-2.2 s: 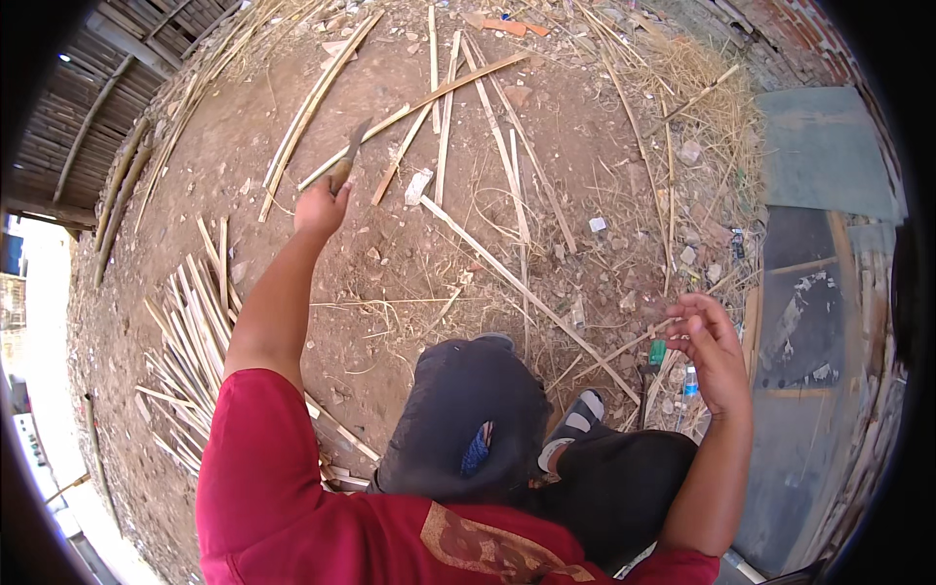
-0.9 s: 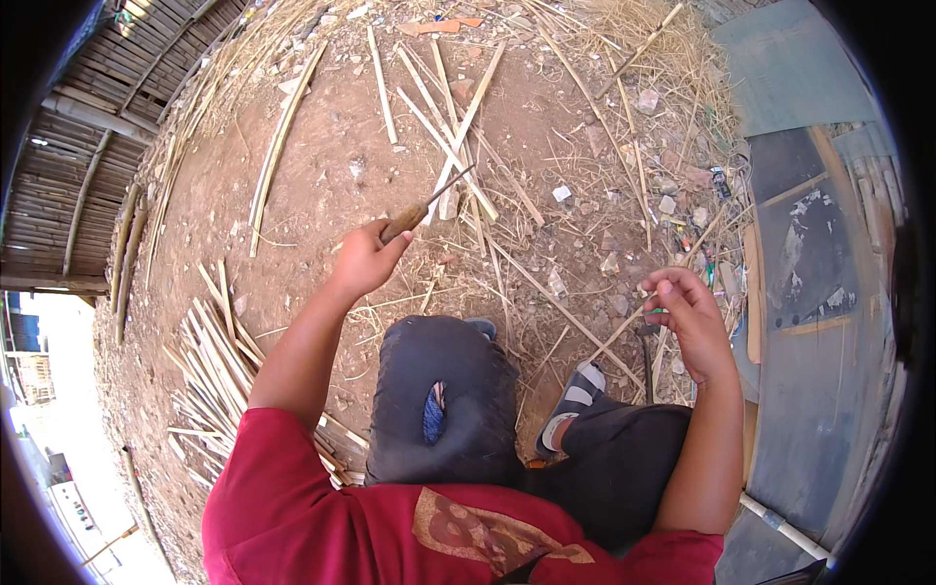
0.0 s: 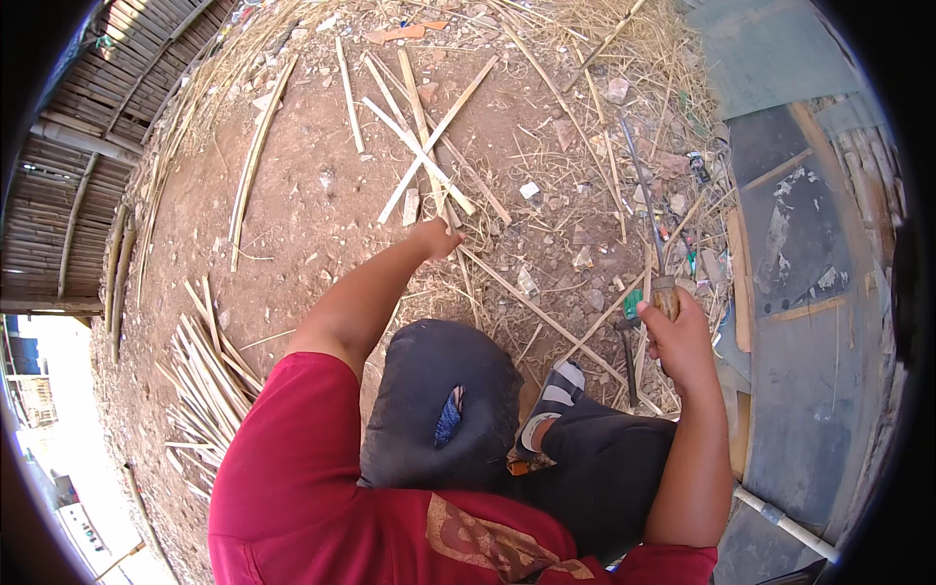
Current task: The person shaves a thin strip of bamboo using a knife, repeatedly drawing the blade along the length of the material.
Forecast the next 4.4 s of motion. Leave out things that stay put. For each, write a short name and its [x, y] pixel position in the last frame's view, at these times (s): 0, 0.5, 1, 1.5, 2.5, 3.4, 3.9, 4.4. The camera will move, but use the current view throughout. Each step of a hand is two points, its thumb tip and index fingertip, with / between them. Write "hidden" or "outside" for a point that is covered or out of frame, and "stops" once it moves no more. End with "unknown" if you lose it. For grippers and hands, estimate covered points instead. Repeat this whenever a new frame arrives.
long knife with wooden handle: [649, 219] [666, 224] [648, 190] [646, 181] [696, 214] [707, 237] [690, 238] [657, 242]
long wide bamboo strip: [424, 139] [421, 135] [364, 148] [299, 194] [313, 71] [468, 121] [491, 101] [524, 144]
long pale bamboo strip: [436, 136] [436, 136] [369, 149] [294, 219] [444, 315] stops
short pale bamboo strip: [418, 154] [418, 154] [346, 153] [369, 178] [435, 251] stops
left hand: [465, 237]/[439, 230] [456, 241]/[437, 234] [347, 236]/[342, 257] [230, 331]/[208, 339] [122, 214]/[98, 245] [402, 85]/[346, 40] outside unknown
right hand: [643, 304]/[649, 305] [655, 314]/[659, 315] [636, 290]/[640, 284] [628, 290]/[632, 286] [674, 295]/[676, 288] [687, 327]/[687, 314] [678, 335]/[683, 319] [640, 355]/[639, 326]

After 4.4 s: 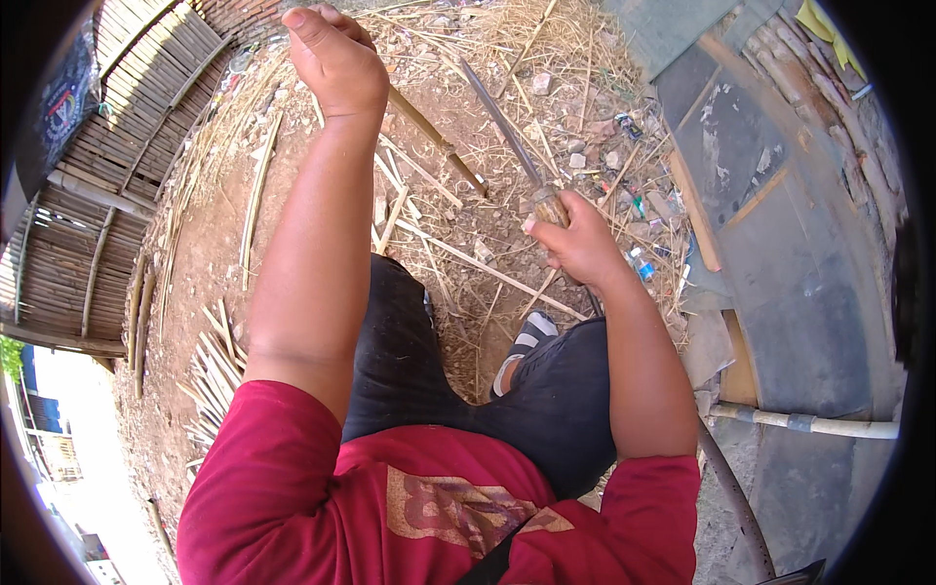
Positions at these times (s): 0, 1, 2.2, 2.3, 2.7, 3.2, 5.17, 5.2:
long knife with wooden handle: [512, 142] [426, 173] [432, 180] [438, 170] [433, 141] [470, 119] [477, 119] [481, 116]
long wide bamboo strip: [417, 117] [384, 131] [388, 126] [393, 118] stops
left hand: [269, 20]/[338, 18] [236, 42]/[293, 39] [262, 9]/[308, 24] [237, 33]/[287, 31] [248, 21]/[301, 26] [246, 24]/[296, 26] [265, 8]/outside [265, 10]/outside
right hand: [528, 227]/[539, 220] [444, 231]/[458, 225] [440, 239]/[450, 228] [443, 234]/[451, 225] [431, 217]/[446, 205] [443, 191]/[453, 184] [448, 198]/[455, 194] [450, 196]/[458, 190]

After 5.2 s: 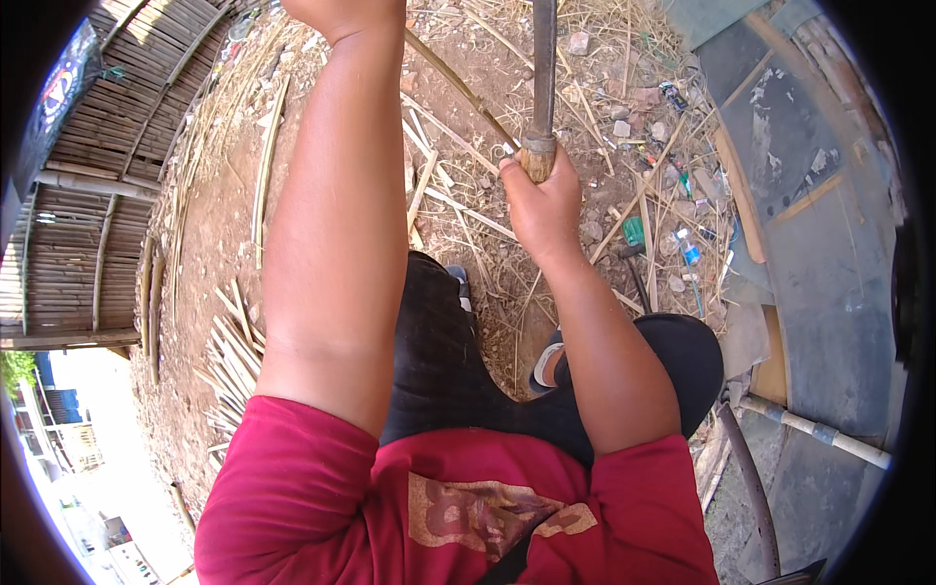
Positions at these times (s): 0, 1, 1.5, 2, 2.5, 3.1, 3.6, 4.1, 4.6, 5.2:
long knife with wooden handle: [544, 80] [518, 134] [495, 136] [522, 93] [535, 86] [508, 103] [497, 135] [500, 125] [575, 74] [523, 125]
long wide bamboo strip: [446, 73] [450, 67] [465, 70] [460, 73] [460, 74] [462, 71] [463, 72] [477, 71] [458, 73] [465, 72]
right hand: [506, 173]/[514, 167] [490, 198]/[501, 196] [494, 220]/[503, 211] [498, 173]/[514, 157] [505, 176]/[514, 167] [492, 193]/[502, 180] [495, 210]/[498, 204] [504, 201]/[516, 186] [525, 150]/[537, 144] [505, 188]/[509, 184]

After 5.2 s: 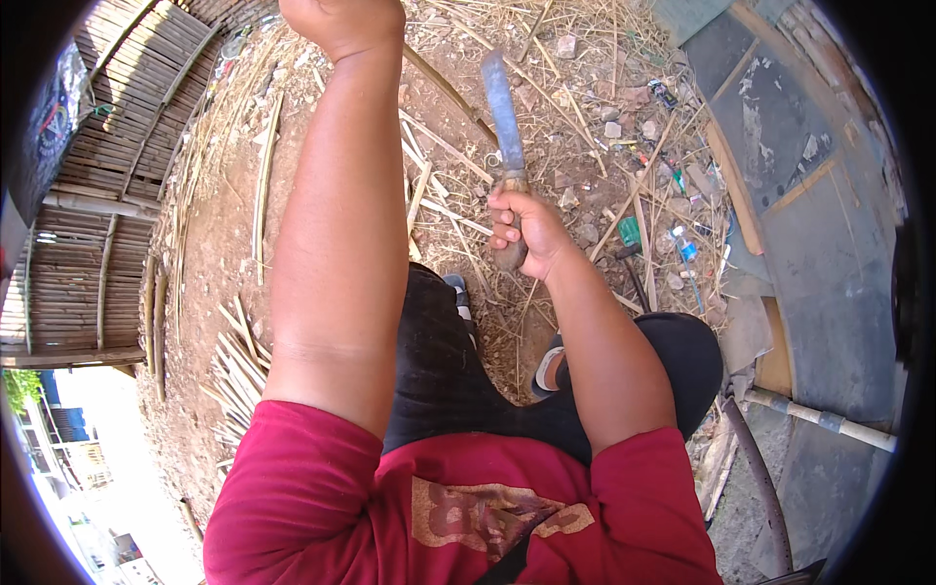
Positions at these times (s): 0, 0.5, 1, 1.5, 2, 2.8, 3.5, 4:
long knife with wooden handle: [507, 135] [486, 141] [507, 139] [497, 145] [508, 78] [515, 65] [535, 59] [490, 127]
long wide bamboo strip: [445, 88] [457, 95] [468, 88] [464, 101] [434, 74] [435, 76] [438, 78] [443, 71]
right hand: [494, 197]/[498, 193] [493, 219]/[507, 201] [488, 190]/[500, 191] [503, 203]/[517, 187] [492, 147]/[504, 138] [486, 140]/[498, 127] [495, 132]/[509, 125] [498, 188]/[514, 175]

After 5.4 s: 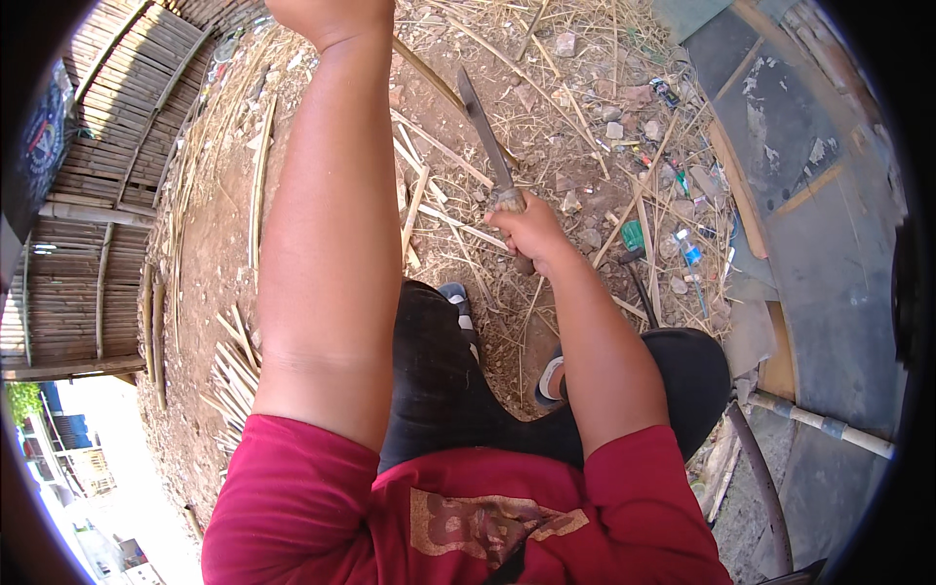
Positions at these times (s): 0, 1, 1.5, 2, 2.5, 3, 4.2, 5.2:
long knife with wooden handle: [488, 143] [524, 92] [486, 135] [498, 167] [475, 149] [469, 165] [487, 181] [543, 30]
long wide bamboo strip: [436, 80] [435, 88] [431, 87] [429, 89] [439, 115] [401, 116] [403, 93] [303, 88]
left hand: outside outside outside [199, 7]/outside [182, 39]/[274, 50] unknown
right hand: [493, 214]/[500, 207] [503, 166]/[517, 151] [495, 208]/[507, 193] [502, 231]/[509, 218] [488, 219]/[497, 204] [489, 237]/[495, 223] [490, 240]/[499, 230] [559, 134]/[576, 113]

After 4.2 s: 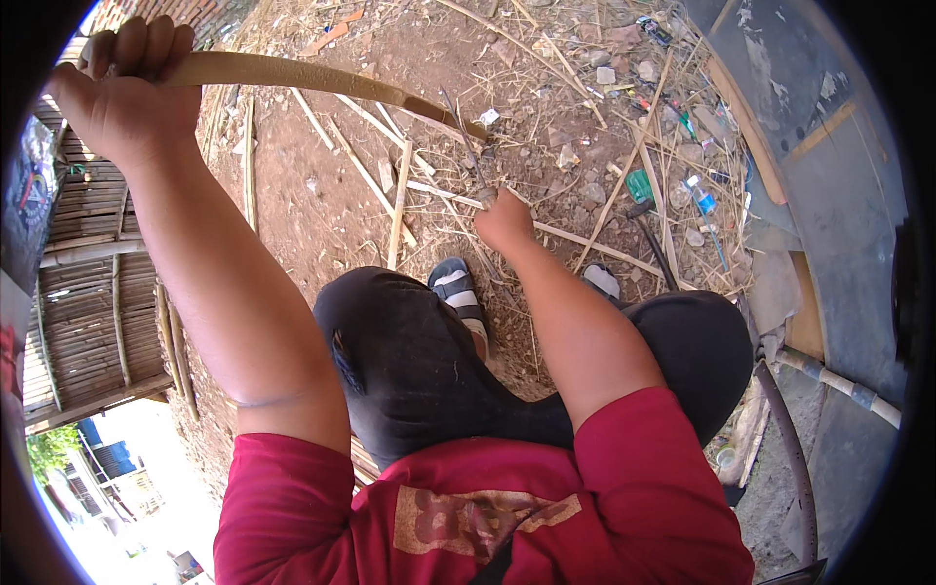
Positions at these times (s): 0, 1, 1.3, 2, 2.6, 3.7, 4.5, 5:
long knife with wooden handle: [468, 146] outside outside outside [459, 27] [427, 148] [453, 79] [442, 92]
long wide bamboo strip: [322, 78] [233, 98] [320, 65] [406, 129] [367, 133] [403, 162] [399, 179] [394, 174]
right hand: [479, 209]/[489, 197] [526, 83]/[544, 57] [597, 17]/outside [617, 93]/[614, 55] [585, 102]/[583, 74] [557, 120]/[552, 100] [584, 110]/[580, 94] [574, 115]/[573, 98]

